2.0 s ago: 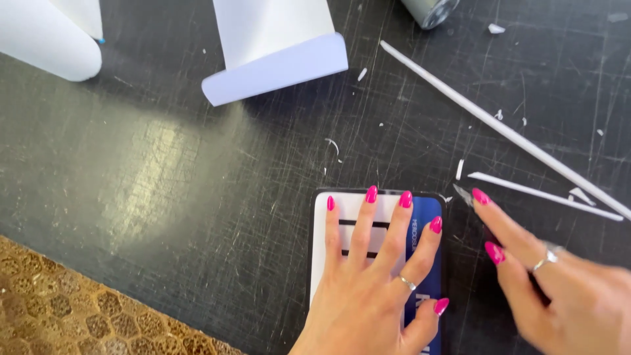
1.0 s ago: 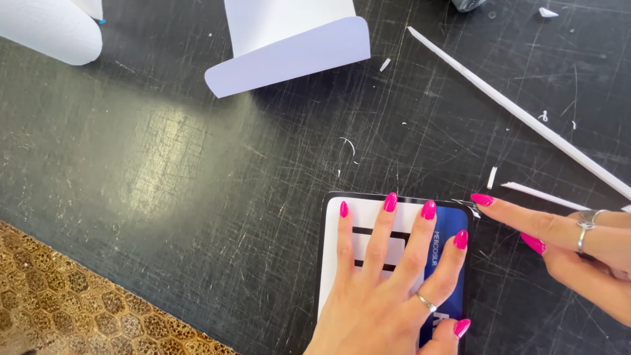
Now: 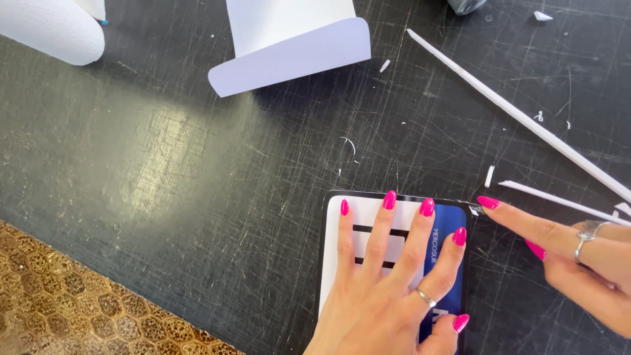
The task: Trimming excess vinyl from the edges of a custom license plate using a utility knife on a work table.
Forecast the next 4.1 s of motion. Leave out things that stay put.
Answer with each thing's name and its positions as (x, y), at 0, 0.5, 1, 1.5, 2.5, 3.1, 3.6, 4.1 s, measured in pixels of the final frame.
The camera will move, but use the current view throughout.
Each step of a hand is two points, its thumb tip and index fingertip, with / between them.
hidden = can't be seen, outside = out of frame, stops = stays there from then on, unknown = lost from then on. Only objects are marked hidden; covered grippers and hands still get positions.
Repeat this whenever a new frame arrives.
EL CLIO MUNRO license plate: (391, 286) (391, 286) (391, 286) (391, 286) (387, 318) outside (573, 353) (476, 303)
red utility knife: (552, 248) (550, 255) (538, 257) (526, 260) (630, 254) outside (566, 279) (475, 182)
left hand: (460, 312)/(463, 235) (458, 314)/(462, 235) (462, 314)/(462, 235) (461, 313)/(462, 234) outside outside outside (435, 353)/outside
right hand: (573, 241)/(501, 197) (559, 259)/(494, 201) (551, 269)/(494, 204) (552, 266)/(497, 211) (563, 264)/(528, 262) (595, 245)/(579, 291) (371, 243)/(418, 284) (474, 185)/(462, 204)

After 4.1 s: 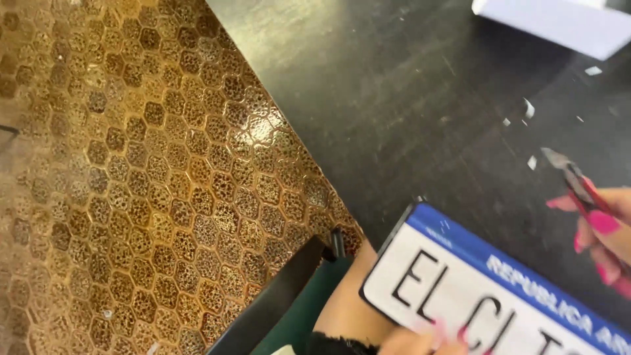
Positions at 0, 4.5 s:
EL CLIO MUNRO license plate: (488, 306) (485, 277)
red utility knife: (590, 202) (514, 199)
left hand: (442, 315)/(449, 337) (405, 246)/(415, 235)
right hand: (592, 201)/(555, 217) (484, 207)/(431, 191)

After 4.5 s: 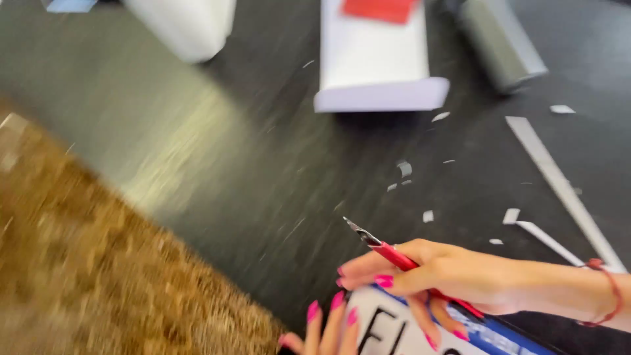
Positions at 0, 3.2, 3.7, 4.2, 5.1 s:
EL CLIO MUNRO license plate: (434, 333) (444, 312) outside outside (337, 345)
red utility knife: (409, 266) hidden hidden (628, 312) outside
left hand: (351, 334)/(356, 319) (416, 282)/(408, 273) (425, 306)/(395, 244) outside outside

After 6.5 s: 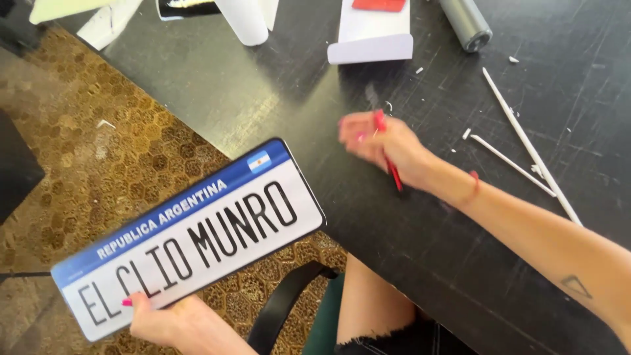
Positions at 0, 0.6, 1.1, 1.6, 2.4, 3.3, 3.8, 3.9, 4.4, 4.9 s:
EL CLIO MUNRO license plate: (192, 240) (238, 214) (330, 195) (355, 173) (367, 172) (373, 175) (392, 167) stops
red utility knife: (386, 146) (467, 204) (580, 232) (566, 210) (545, 175) (581, 215) (545, 168) (538, 175) (534, 162) (532, 162)
long white vinyl strip: (532, 148) (532, 148) (562, 153) (580, 121) stops
short white vinyl strip: (513, 165) (513, 165) (555, 153) (573, 132) stops
left hand: (136, 291)/(116, 292) (193, 238)/(174, 232) (263, 213)/(243, 214) (257, 207)/(266, 229) (482, 205)/(462, 114) (463, 198)/(499, 152) (479, 173)/(515, 125) (478, 166)/(505, 124) (470, 167)/(501, 129) (468, 176)/(502, 130)
right hand: (364, 150)/(343, 125) (443, 220)/(420, 197) (545, 253)/(513, 219) outside/(610, 154) (516, 180)/(491, 160) (578, 190)/(548, 174) (541, 175)/(549, 141) (534, 185)/(535, 148) (535, 165)/(534, 137) (546, 166)/(532, 132)

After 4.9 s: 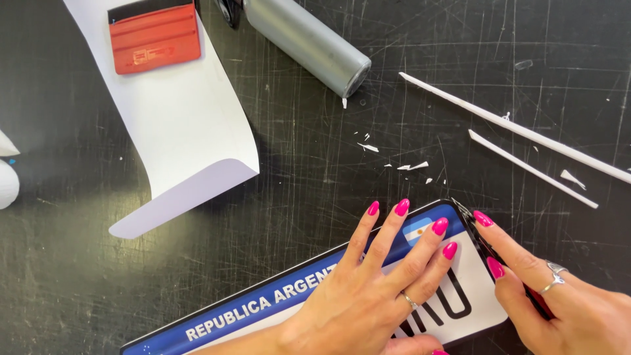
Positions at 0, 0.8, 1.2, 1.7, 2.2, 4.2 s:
EL CLIO MUNRO license plate: (333, 306) (333, 306) (333, 306) (333, 306) (333, 306) outside
red utility knife: (510, 268) (517, 276) (521, 280) (527, 293) outside hidden
left hand: (443, 350)/(458, 251) (447, 348)/(455, 252) (451, 348)/(458, 251) (455, 350)/(458, 250) outside/(462, 280) outside
right hand: (527, 260)/(491, 214) (534, 278)/(491, 221) (542, 285)/(494, 228) (553, 307)/(499, 247) (629, 322)/(606, 295) outside

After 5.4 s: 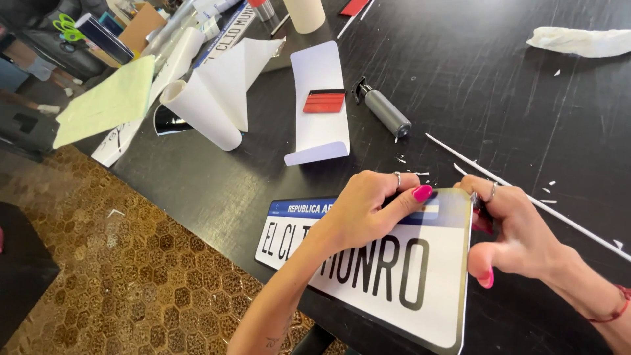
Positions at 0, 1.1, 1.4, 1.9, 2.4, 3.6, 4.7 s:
EL CLIO MUNRO license plate: (360, 258) (363, 241) (365, 236) (367, 227) (365, 224) (367, 224) (352, 216)
red utility knife: (480, 215) (486, 203) (489, 198) (486, 192) (484, 191) (484, 190) (492, 164)
left hand: (428, 189)/(398, 215) (433, 172)/(415, 196) (435, 164)/(414, 191) (436, 156)/(433, 181) (436, 152)/(425, 181) (437, 156)/(419, 183) (411, 153)/(398, 178)
right hand: (464, 267)/(477, 225) (487, 229)/(482, 210) (488, 223)/(487, 201) (485, 209)/(462, 197) (484, 203)/(467, 208) (491, 188)/(493, 219) (489, 158)/(465, 139)

